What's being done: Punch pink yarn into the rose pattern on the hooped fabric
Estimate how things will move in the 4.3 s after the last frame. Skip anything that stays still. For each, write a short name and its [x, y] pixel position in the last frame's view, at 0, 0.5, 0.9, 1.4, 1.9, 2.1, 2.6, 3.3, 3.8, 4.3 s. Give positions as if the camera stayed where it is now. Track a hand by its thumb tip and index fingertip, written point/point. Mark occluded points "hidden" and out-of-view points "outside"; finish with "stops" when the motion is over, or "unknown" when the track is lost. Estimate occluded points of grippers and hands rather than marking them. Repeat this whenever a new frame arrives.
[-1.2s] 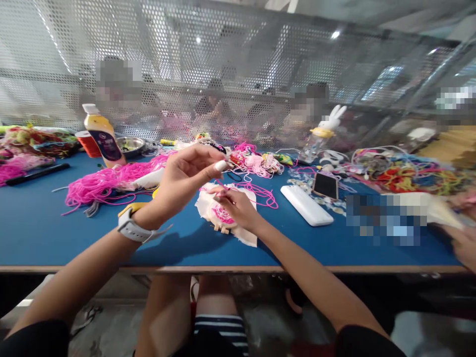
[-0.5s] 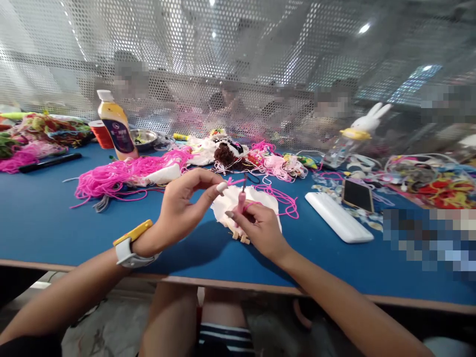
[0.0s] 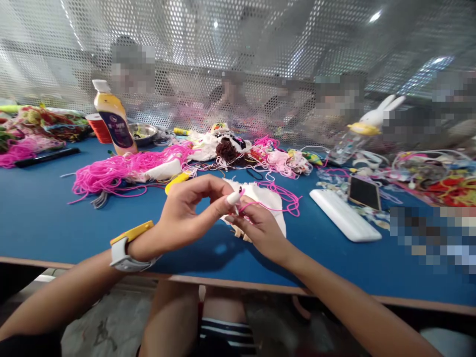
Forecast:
pink punch needle: [239, 208] [239, 209] [238, 208] [240, 208] [242, 213] [245, 218] [247, 217] [245, 217] [242, 206] [240, 207]
pink yarn strand: [277, 197] [276, 197] [275, 197] [278, 195] [288, 196] [287, 196] [289, 197] [289, 199] [285, 200] [278, 199]
left hand: [240, 198]/[234, 204] [244, 202]/[231, 208] [239, 199]/[228, 207] [240, 195]/[226, 202] [234, 191]/[233, 192] [230, 193]/[233, 195] [229, 201]/[239, 201] [233, 207]/[242, 204] [228, 189]/[226, 191] [227, 188]/[223, 191]
right hand: [227, 214]/[225, 220] [229, 212]/[236, 222] [230, 212]/[237, 221] [231, 209]/[235, 215] [232, 209]/[240, 193] [237, 203]/[235, 197] [240, 196]/[238, 200] [244, 196]/[245, 214] [239, 200]/[237, 185] [238, 199]/[230, 195]

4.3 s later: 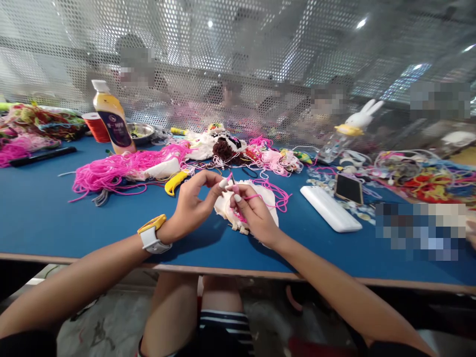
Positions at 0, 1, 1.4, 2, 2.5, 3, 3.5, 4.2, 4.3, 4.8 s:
pink punch needle: [237, 201] [238, 203] [237, 203] [237, 203] [238, 203] [236, 208] [239, 205] [245, 224] stops
left hand: [225, 184]/[222, 187] [229, 193]/[224, 196] [229, 195]/[225, 199] [229, 194]/[225, 198] [230, 193]/[224, 198] [230, 193]/[225, 197] [229, 189]/[226, 192] [225, 189]/[225, 182] [225, 189]/[224, 183] [230, 197]/[230, 191]
right hand: [235, 194]/[228, 191] [230, 203]/[236, 201] [230, 203]/[235, 201] [233, 201]/[236, 200] [233, 201]/[236, 200] [235, 199]/[238, 199] [235, 198]/[239, 195] [258, 192]/[254, 184] [233, 192]/[228, 179] [235, 190]/[238, 190]

